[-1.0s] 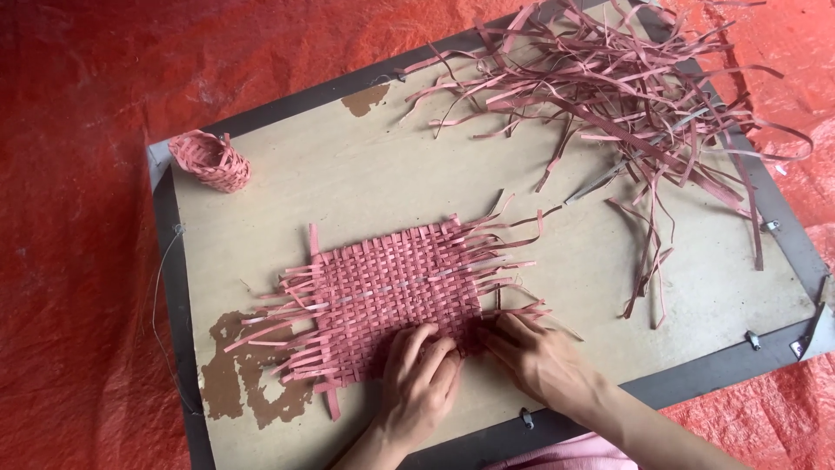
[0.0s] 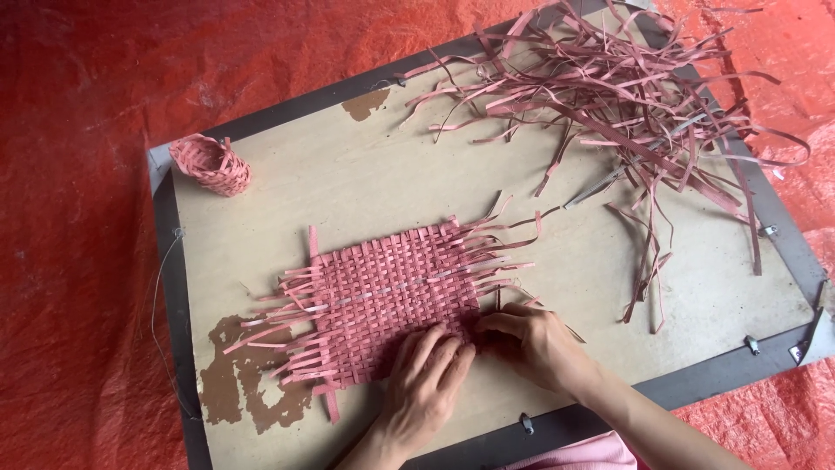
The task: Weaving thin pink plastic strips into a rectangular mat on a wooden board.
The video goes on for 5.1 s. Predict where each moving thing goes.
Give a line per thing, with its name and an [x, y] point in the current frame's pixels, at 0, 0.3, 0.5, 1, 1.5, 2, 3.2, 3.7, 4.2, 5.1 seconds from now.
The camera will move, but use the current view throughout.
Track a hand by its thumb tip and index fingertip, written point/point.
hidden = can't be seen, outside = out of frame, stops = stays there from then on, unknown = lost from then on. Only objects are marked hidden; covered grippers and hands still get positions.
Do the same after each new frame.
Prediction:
thin pink plastic strip: [475, 337] [480, 335] [488, 327] [487, 331] [477, 344] [471, 346] [469, 330] [467, 324] [457, 332] [452, 333]
left hand: [455, 365]/[469, 346] [458, 377]/[475, 349] [465, 377]/[476, 345] [471, 382]/[476, 345] [468, 382]/[473, 352] [485, 381]/[472, 338] [470, 386]/[470, 337] [460, 379]/[472, 340] [465, 376]/[465, 341] [461, 370]/[462, 342]
right hand: [485, 341]/[474, 329] [484, 338]/[477, 323] [513, 321]/[510, 319] [505, 327]/[512, 331] [471, 358]/[478, 352] [469, 343]/[471, 348] [475, 321]/[482, 342] [464, 337]/[479, 336] [455, 323]/[472, 342] [451, 330]/[463, 342]

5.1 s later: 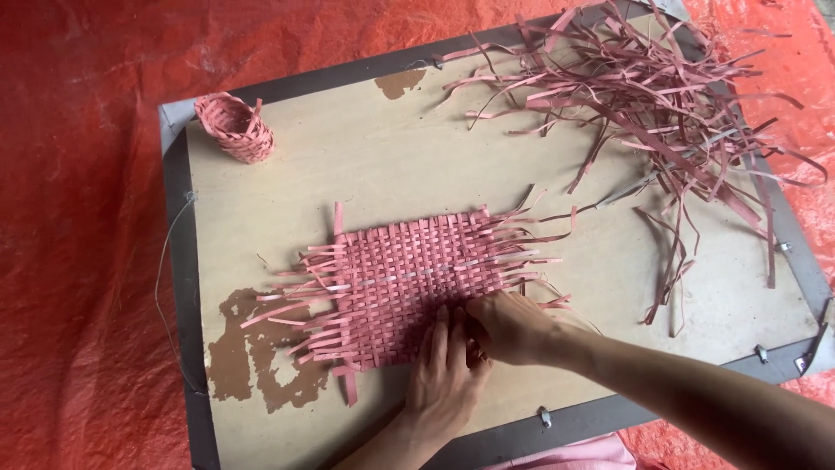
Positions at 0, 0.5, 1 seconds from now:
thin pink plastic strip: [472, 326] [494, 337] [525, 329]
left hand: [481, 365]/[486, 337] [496, 365]/[491, 330] [477, 365]/[503, 331]
right hand: [472, 323]/[484, 337] [490, 348]/[493, 357] [537, 339]/[526, 320]

